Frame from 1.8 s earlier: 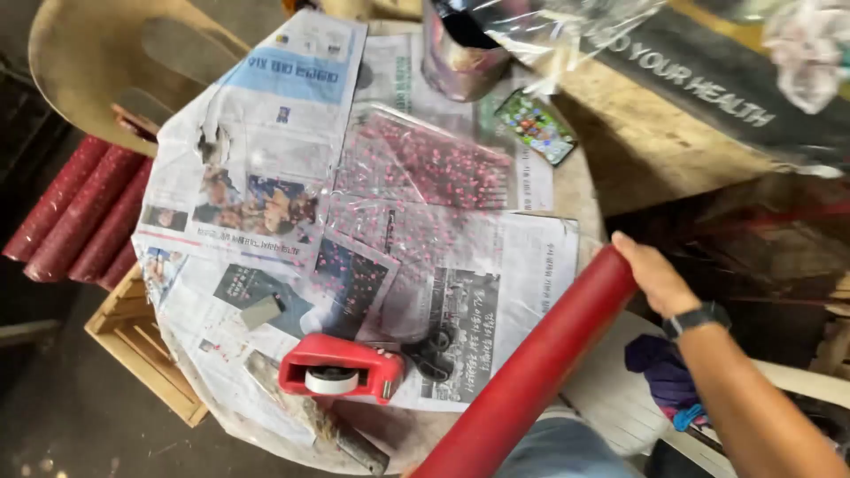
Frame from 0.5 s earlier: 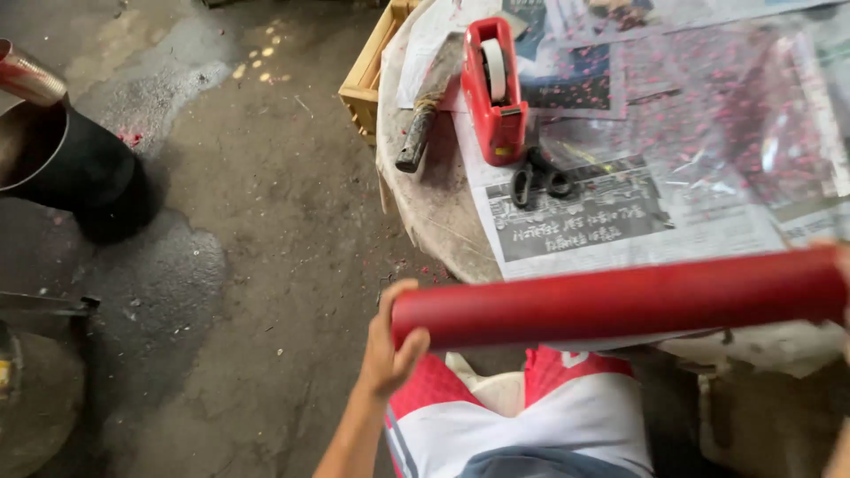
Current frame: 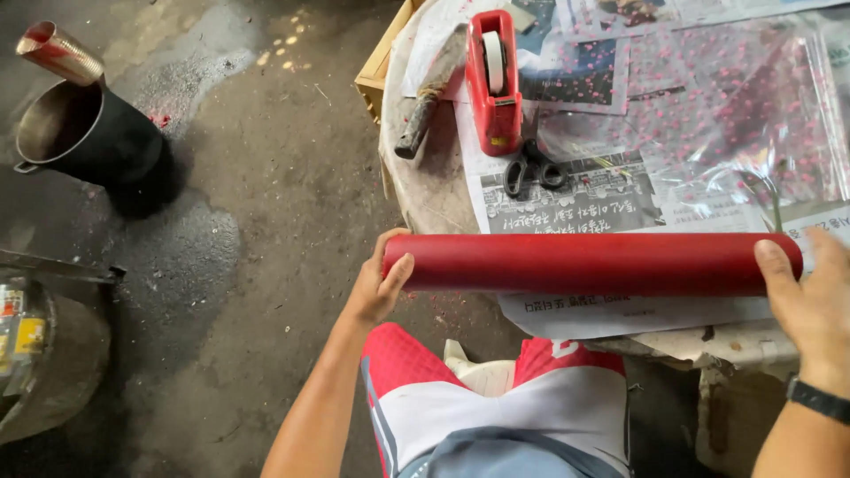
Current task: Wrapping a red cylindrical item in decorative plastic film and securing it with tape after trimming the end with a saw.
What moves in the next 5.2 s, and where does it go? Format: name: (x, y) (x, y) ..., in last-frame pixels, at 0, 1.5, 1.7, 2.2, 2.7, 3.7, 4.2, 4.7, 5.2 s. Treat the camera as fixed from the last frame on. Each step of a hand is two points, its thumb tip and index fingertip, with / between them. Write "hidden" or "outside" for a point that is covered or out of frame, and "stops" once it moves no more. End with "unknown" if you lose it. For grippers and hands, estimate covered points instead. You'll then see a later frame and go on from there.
large red cylindrical candle: (592, 263) (595, 250) (593, 249) (570, 254) (576, 254) (499, 280) (498, 270) (498, 254) (481, 248)
long knife with wrapped handle: (430, 90) (430, 90) (430, 90) (440, 84) (327, 148) (400, 286) (391, 293) (405, 270) (423, 263)
black-handled scissors: (530, 159) (517, 161) (549, 164) stops
left hand: (409, 258)/(410, 236) (494, 186)/(502, 169) (538, 128)/(543, 108) (434, 128)/(412, 126) (321, 271)/(336, 249) (382, 349)/(388, 333) (380, 352)/(385, 338) (386, 332)/(388, 318) (401, 330)/(398, 317)
right hand: (772, 237)/(809, 226) (606, 244)/(625, 216) (600, 242)/(625, 217) (612, 238)/(631, 216) (563, 252)/(594, 223) (409, 282)/(407, 228) (437, 292)/(413, 243) (415, 274)/(407, 222) (421, 270)/(411, 219)

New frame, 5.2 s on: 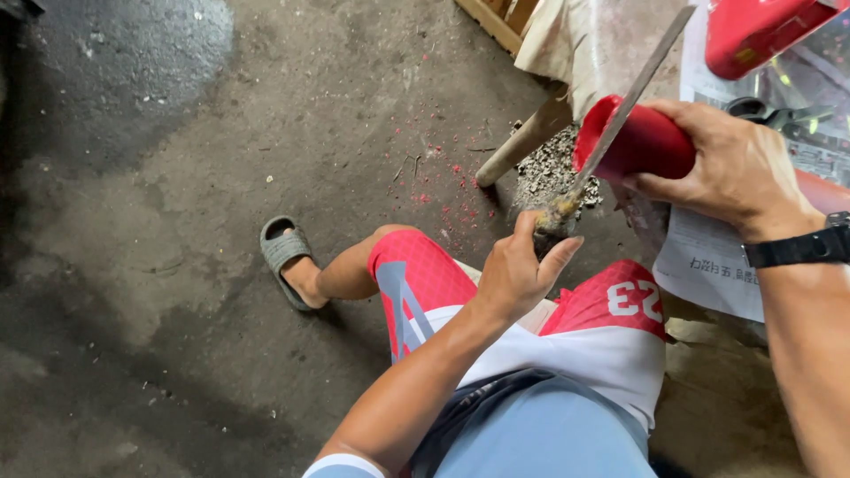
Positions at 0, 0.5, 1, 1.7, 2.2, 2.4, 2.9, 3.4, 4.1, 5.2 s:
large red cylindrical candle: (770, 183) (752, 177) (740, 181) (740, 183) (740, 190) (741, 200) (749, 193) (773, 214) (809, 187) (769, 181)
long knife with wrapped handle: (590, 170) (537, 194) (546, 190) (579, 169) (581, 171) (572, 177) (569, 186) (536, 188) (559, 181) (570, 172)
left hand: (575, 242)/(545, 223) (549, 232)/(531, 218) (552, 233)/(531, 222) (566, 232)/(538, 216) (567, 238)/(538, 229) (568, 242)/(536, 234) (565, 251)/(536, 234) (542, 235)/(526, 227) (557, 241)/(536, 233) (560, 234)/(528, 224)
right hand: (634, 178)/(643, 106) (629, 182)/(647, 107) (625, 186)/(641, 110) (621, 188)/(638, 111) (618, 191)/(641, 116) (616, 190)/(642, 117) (619, 189)/(646, 115) (621, 190)/(647, 112) (632, 183)/(660, 89) (620, 180)/(652, 94)

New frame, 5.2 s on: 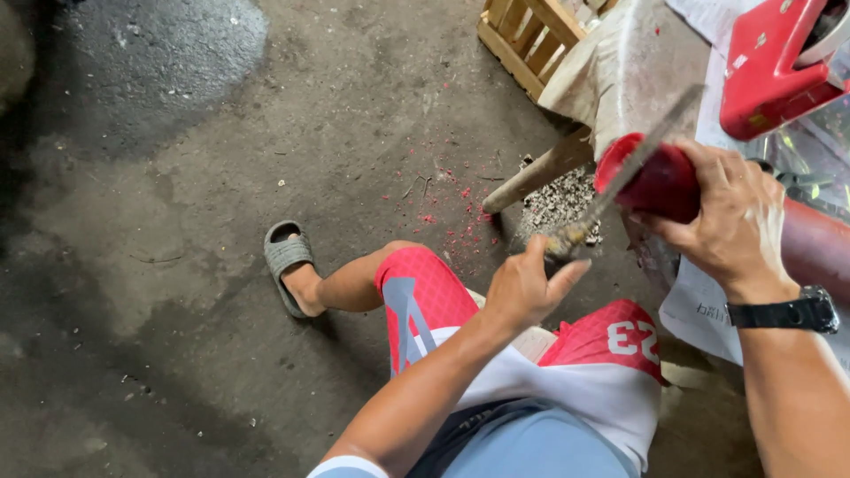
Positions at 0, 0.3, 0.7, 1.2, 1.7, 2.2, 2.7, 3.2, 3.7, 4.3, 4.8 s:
large red cylindrical candle: (786, 234) (783, 231) (790, 251) (774, 238) (770, 244) (816, 264) (827, 275) (814, 285) (809, 283) (789, 277) (790, 281)
long knife with wrapped handle: (598, 206) (595, 198) (617, 212) (603, 197) (596, 198) (618, 204) (631, 216) (619, 228) (593, 235) (618, 227) (630, 233)
left hand: (582, 264)/(548, 252) (583, 264)/(550, 247) (590, 278)/(558, 255) (591, 259)/(555, 250) (588, 262)/(557, 251) (609, 271)/(577, 261) (624, 285)/(591, 266) (610, 288)/(577, 273) (595, 286)/(566, 280) (604, 296)/(573, 279) (609, 311)/(582, 277)
right hand: (642, 219)/(678, 142) (633, 222)/(680, 145) (635, 228)/(683, 159) (620, 222)/(662, 152) (609, 221)/(668, 158) (626, 211)/(687, 167) (624, 221)/(690, 174) (625, 244)/(677, 172) (627, 245)/(676, 184) (635, 246)/(677, 180) (631, 245)/(680, 188)

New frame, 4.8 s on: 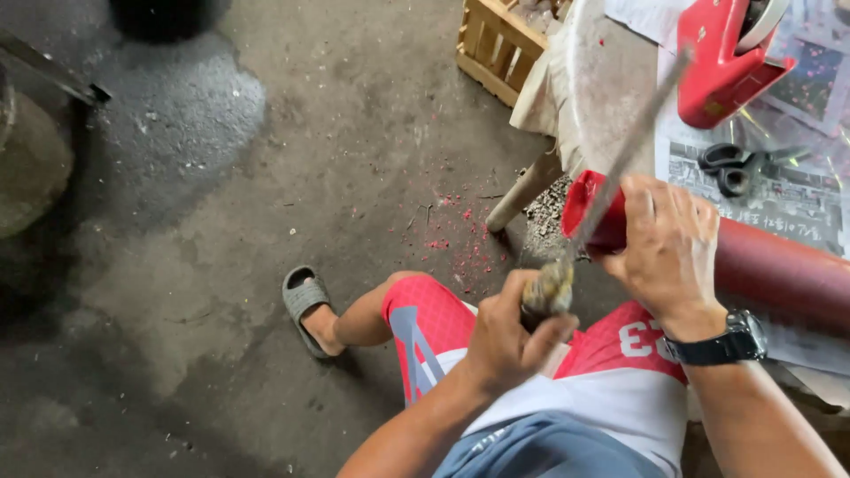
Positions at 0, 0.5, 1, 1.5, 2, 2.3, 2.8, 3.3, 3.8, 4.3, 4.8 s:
large red cylindrical candle: (750, 263) (751, 257) (754, 264) (754, 260) (756, 268) (749, 262) (748, 259) (748, 270) (758, 253) (767, 225) (764, 225)
long knife with wrapped handle: (579, 239) (588, 232) (573, 228) (558, 231) (563, 233) (567, 235) (556, 226) (562, 237) (566, 222) (560, 230) (562, 233)
left hand: (568, 315)/(545, 285) (569, 312)/(551, 283) (566, 294)/(547, 281) (558, 286)/(541, 282) (557, 289)/(539, 283) (562, 294)/(540, 288) (557, 286)/(537, 285) (554, 291)/(537, 282) (555, 294)/(539, 281) (554, 286)/(537, 275) (560, 282)/(540, 274)
right hand: (599, 247)/(631, 188) (605, 246)/(629, 180) (594, 237)/(628, 179) (605, 242)/(625, 176) (587, 238)/(625, 179) (598, 242)/(631, 181) (594, 232)/(626, 174) (595, 233)/(625, 175) (595, 239)/(625, 169) (609, 229)/(619, 149) (601, 223)/(618, 149)

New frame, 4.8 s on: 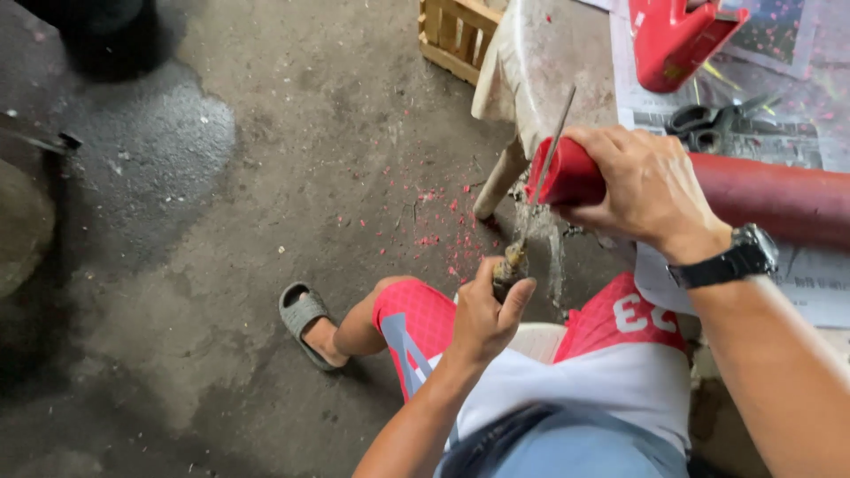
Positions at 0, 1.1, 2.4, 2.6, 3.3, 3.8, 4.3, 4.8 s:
large red cylindrical candle: (728, 193) (733, 193) (738, 186) (730, 184) (719, 197) (721, 216) (722, 238) (695, 243)
long knife with wrapped handle: (526, 226) (517, 236) (510, 223) (507, 229) (511, 222) (488, 221) (509, 250) (529, 246)
left hand: (529, 278)/(512, 269) (520, 275)/(510, 274) (513, 264)/(504, 271) (513, 270)/(506, 269) (517, 260)/(508, 261) (501, 252)/(497, 261) (516, 280)/(504, 290) (526, 303)/(509, 290)
right hand: (565, 209)/(570, 131) (562, 209)/(575, 129) (564, 200)/(571, 121) (567, 199)/(565, 122) (566, 202)/(569, 121) (546, 219)/(572, 149) (561, 237)/(576, 179) (547, 238)/(573, 183)

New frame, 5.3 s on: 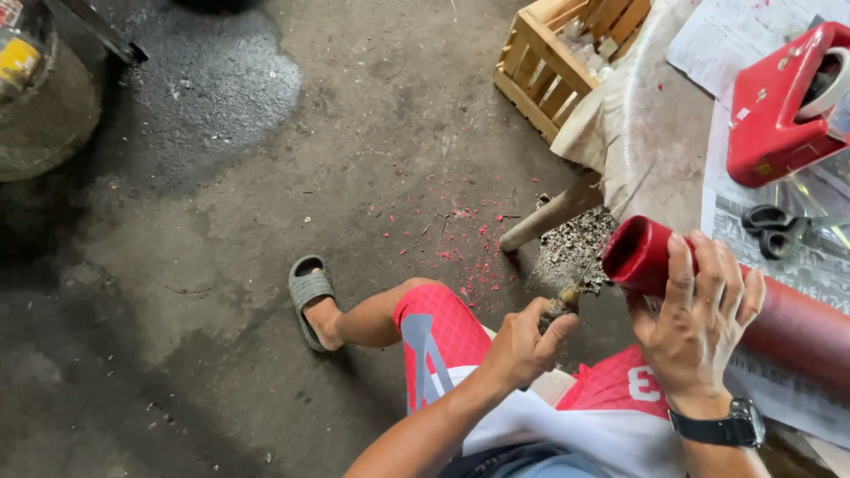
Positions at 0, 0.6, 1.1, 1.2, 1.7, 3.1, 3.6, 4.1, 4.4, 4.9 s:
large red cylindrical candle: (777, 325) (777, 321) (787, 297) (801, 302) (804, 297) (811, 290) (799, 289) (817, 313) (840, 316) (782, 309)
long knife with wrapped handle: (571, 295) (536, 285) (476, 273) (475, 271) (508, 177) (698, 87) stops
left hand: (575, 314)/(556, 326) (534, 313)/(529, 325) (483, 286)/(492, 305) (488, 289)/(488, 305) (526, 234)/(515, 204) (620, 257)/(621, 213) (614, 242)/(623, 211) (683, 245)/(662, 188) (686, 236)/(665, 193) (661, 215)/(650, 183)
right hand: (633, 283)/(677, 238) (632, 293)/(674, 237) (651, 278)/(685, 205) (681, 266)/(715, 212) outside outside outside outside outside outside

